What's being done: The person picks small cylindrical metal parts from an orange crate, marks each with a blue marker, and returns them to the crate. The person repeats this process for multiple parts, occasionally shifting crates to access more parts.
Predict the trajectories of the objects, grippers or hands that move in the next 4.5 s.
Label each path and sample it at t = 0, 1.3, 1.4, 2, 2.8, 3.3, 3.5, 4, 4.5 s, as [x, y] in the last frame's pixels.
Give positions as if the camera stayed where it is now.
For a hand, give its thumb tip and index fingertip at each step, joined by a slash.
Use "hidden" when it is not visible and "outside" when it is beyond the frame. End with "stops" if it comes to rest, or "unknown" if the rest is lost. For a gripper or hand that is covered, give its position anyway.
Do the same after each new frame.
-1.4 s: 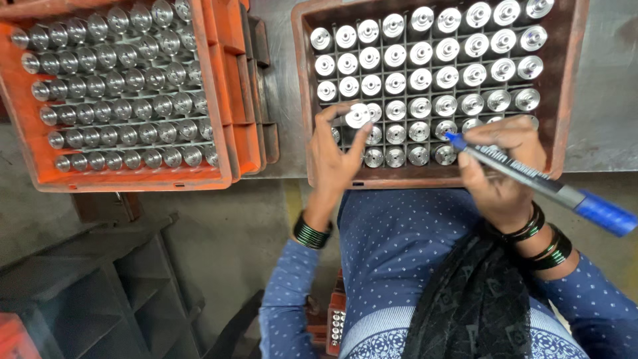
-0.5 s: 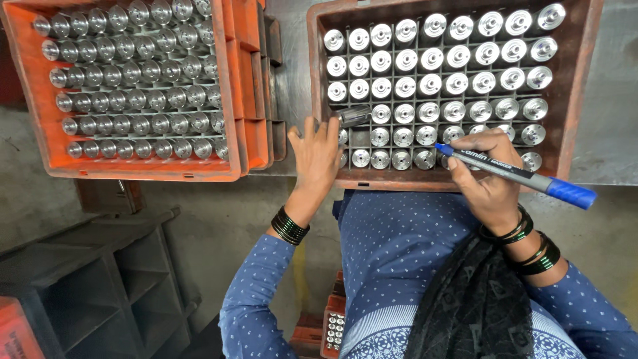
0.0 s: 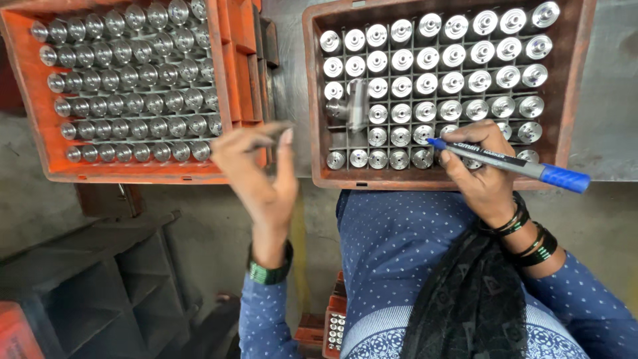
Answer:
blue marker: [506, 164] [558, 128] [581, 147] [575, 182] [501, 234] [525, 216] [495, 219] [424, 148] [437, 140]
steel cylindrical part: [358, 105] [408, 130] [411, 139] [427, 136] [413, 150] [417, 154] [402, 148] [341, 125] [339, 122]
left hand: [296, 138]/[277, 137] [387, 96]/[422, 92] [388, 102]/[429, 101] [390, 108]/[435, 112] [401, 118]/[418, 119] [392, 114]/[420, 118] [390, 113]/[400, 111] [345, 131]/[348, 109] [321, 125]/[335, 109]
right hand: [441, 148]/[457, 136] [504, 113]/[532, 82] [531, 124]/[572, 84] [505, 162]/[526, 147] [434, 187]/[448, 177] [450, 169]/[464, 161] [433, 181]/[443, 174] [390, 146]/[400, 131] [387, 149]/[417, 122]

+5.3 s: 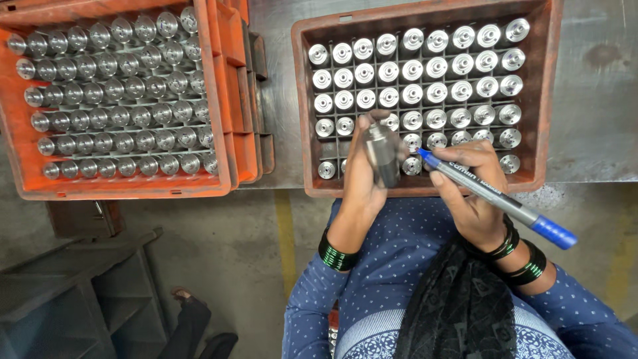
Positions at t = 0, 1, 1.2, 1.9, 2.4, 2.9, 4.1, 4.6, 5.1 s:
blue marker: [495, 197] [481, 205] [466, 217] [474, 175] [401, 154] [470, 212] [493, 214] [473, 223] [465, 213]
steel cylindrical part: [382, 155] [384, 154] [386, 153] [330, 153] [327, 146] stops
steel cylindrical part: hidden hidden hidden [389, 145] [387, 151] [385, 157] [384, 167] [387, 168] [378, 161]
left hand: [359, 122]/[385, 122] [360, 122]/[386, 127] [371, 120]/[387, 123] [339, 163]/[329, 150] [388, 156]/[380, 144] [358, 130]/[395, 130] [360, 135]/[388, 133] [360, 134]/[389, 136] [364, 132]/[370, 132]
right hand: [434, 171]/[445, 153] [410, 171]/[426, 163] [410, 184]/[420, 175] [434, 150]/[446, 132] [380, 158]/[391, 131] [424, 205]/[441, 168] [416, 178]/[432, 169] [408, 191]/[421, 179] [407, 178]/[420, 170]

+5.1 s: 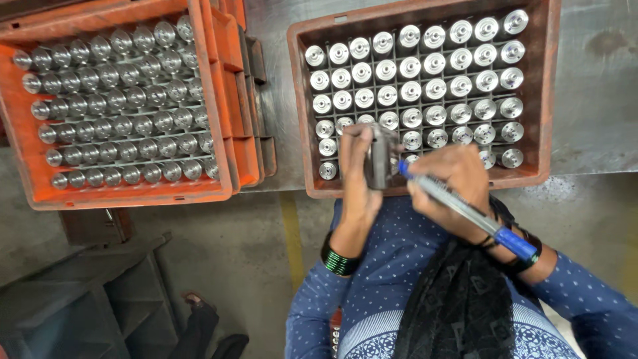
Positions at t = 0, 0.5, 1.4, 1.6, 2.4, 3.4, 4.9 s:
blue marker: [468, 209] [424, 149] [489, 202] [468, 220] [490, 196] [462, 195] [492, 206]
steel cylindrical part: [378, 160] [347, 154] [346, 148] stops
steel cylindrical part: hidden [410, 140] [393, 158] [391, 159] [384, 147] hidden hidden
steel cylindrical part: [437, 139] [437, 139] [437, 139] [437, 139] [437, 139] [404, 144] [401, 151]
left hand: [364, 131]/[370, 131] [358, 153]/[348, 142] [382, 129]/[395, 127] [380, 131]/[393, 130] [388, 137]/[375, 128] [368, 116]/[406, 117] [381, 119]/[401, 124]
right hand: [408, 176]/[420, 167] [407, 154]/[413, 128] [421, 171]/[431, 161] [412, 186]/[420, 175] [429, 170]/[439, 159] [417, 194]/[446, 166] [427, 175]/[438, 163]

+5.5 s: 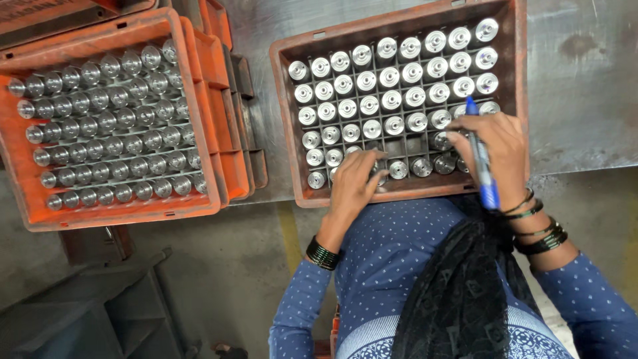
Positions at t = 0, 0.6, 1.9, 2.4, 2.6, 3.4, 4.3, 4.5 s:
blue marker: [480, 154] [483, 203] [477, 242] [493, 216] [481, 226] [552, 148] [467, 145] [467, 145]
steel cylindrical part: [443, 141] [403, 160] [391, 173] [392, 174] [392, 173] [399, 163] [414, 142] [414, 143]
left hand: [388, 166]/[380, 149] [369, 132]/[404, 127] [371, 135]/[401, 140] [365, 135]/[397, 140] [368, 135]/[398, 141] [387, 145]/[386, 137] [413, 156]/[410, 129] [406, 156]/[410, 131]
right hand: [445, 143]/[457, 128] [431, 203]/[461, 168] [411, 200]/[425, 191] [422, 186]/[435, 179] [419, 191]/[432, 184] [490, 132]/[507, 124] [447, 147]/[467, 127] [447, 147]/[467, 128]

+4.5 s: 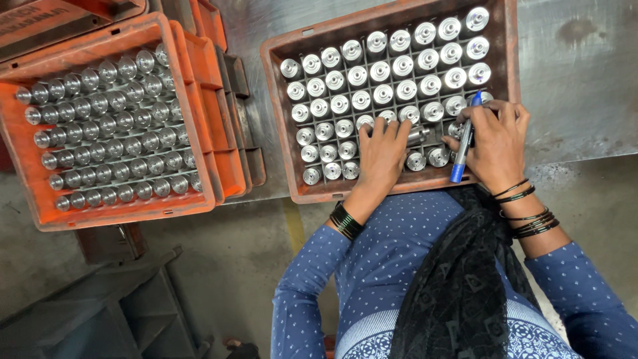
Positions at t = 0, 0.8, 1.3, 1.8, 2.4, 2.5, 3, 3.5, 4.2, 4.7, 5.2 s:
blue marker: [466, 137] [464, 140] [461, 143] [463, 145] [455, 148] [453, 148] [476, 137] [487, 224] [453, 257] [485, 240] [519, 152]
steel cylindrical part: [412, 137] [401, 145] [387, 159] [416, 136] [391, 138] [378, 150] [386, 142] hidden hidden hidden hidden
steel cylindrical part: [456, 131] [456, 131] [456, 131] [456, 131] [456, 131] [456, 131] [465, 128] [391, 165] [368, 192] [397, 182] [412, 146]
left hand: [404, 150]/[407, 125] [383, 140]/[406, 114] [362, 124]/[419, 132] [398, 113]/[406, 100] [401, 149]/[384, 119] [388, 158]/[381, 131] [371, 139]/[364, 126] [382, 140]/[404, 141] [378, 158]/[384, 151] [383, 139]/[405, 144] [417, 152]/[408, 129]
right hand: [445, 140]/[465, 120] [443, 142]/[462, 119] [441, 144]/[459, 122] [441, 151]/[456, 128] [437, 151]/[448, 127] [436, 151]/[447, 128] [447, 144]/[470, 117] [447, 206]/[473, 177] [402, 214]/[410, 211] [424, 199]/[433, 194] [480, 134]/[494, 121]

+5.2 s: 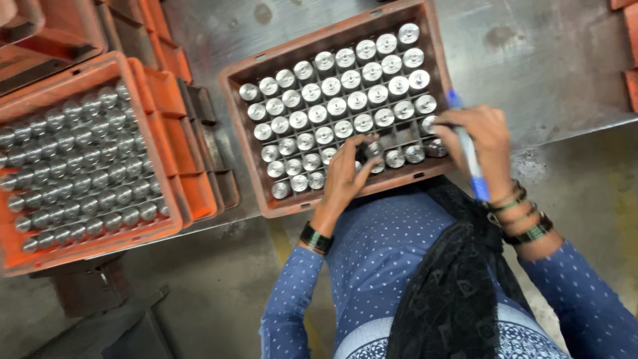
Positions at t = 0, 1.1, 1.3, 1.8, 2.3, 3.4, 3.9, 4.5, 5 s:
blue marker: [468, 146] [460, 199] [465, 195] [449, 211] [456, 175] [465, 155] [475, 183] [479, 187] [463, 205]
steel cylindrical part: [431, 125] [369, 156] [370, 162] [369, 160] [380, 129] [389, 138] hidden hidden hidden
steel cylindrical part: [415, 154] [415, 154] [415, 154] [415, 154] [415, 154] [423, 139] [383, 155] [381, 157] [377, 164]
left hand: [380, 158]/[368, 137] [348, 130]/[372, 128] [359, 133]/[375, 134] [351, 127]/[374, 128] [384, 126]/[371, 116] [387, 122]/[378, 111] [355, 120]/[400, 117] [375, 136]/[367, 128] [356, 139]/[378, 132]
right hand: [431, 133]/[441, 120] [397, 180]/[405, 160] [396, 172]/[405, 161] [395, 181]/[400, 172] [422, 157]/[430, 141] [423, 159]/[448, 130] [436, 169]/[458, 137] [410, 167]/[421, 154] [403, 178]/[413, 169]

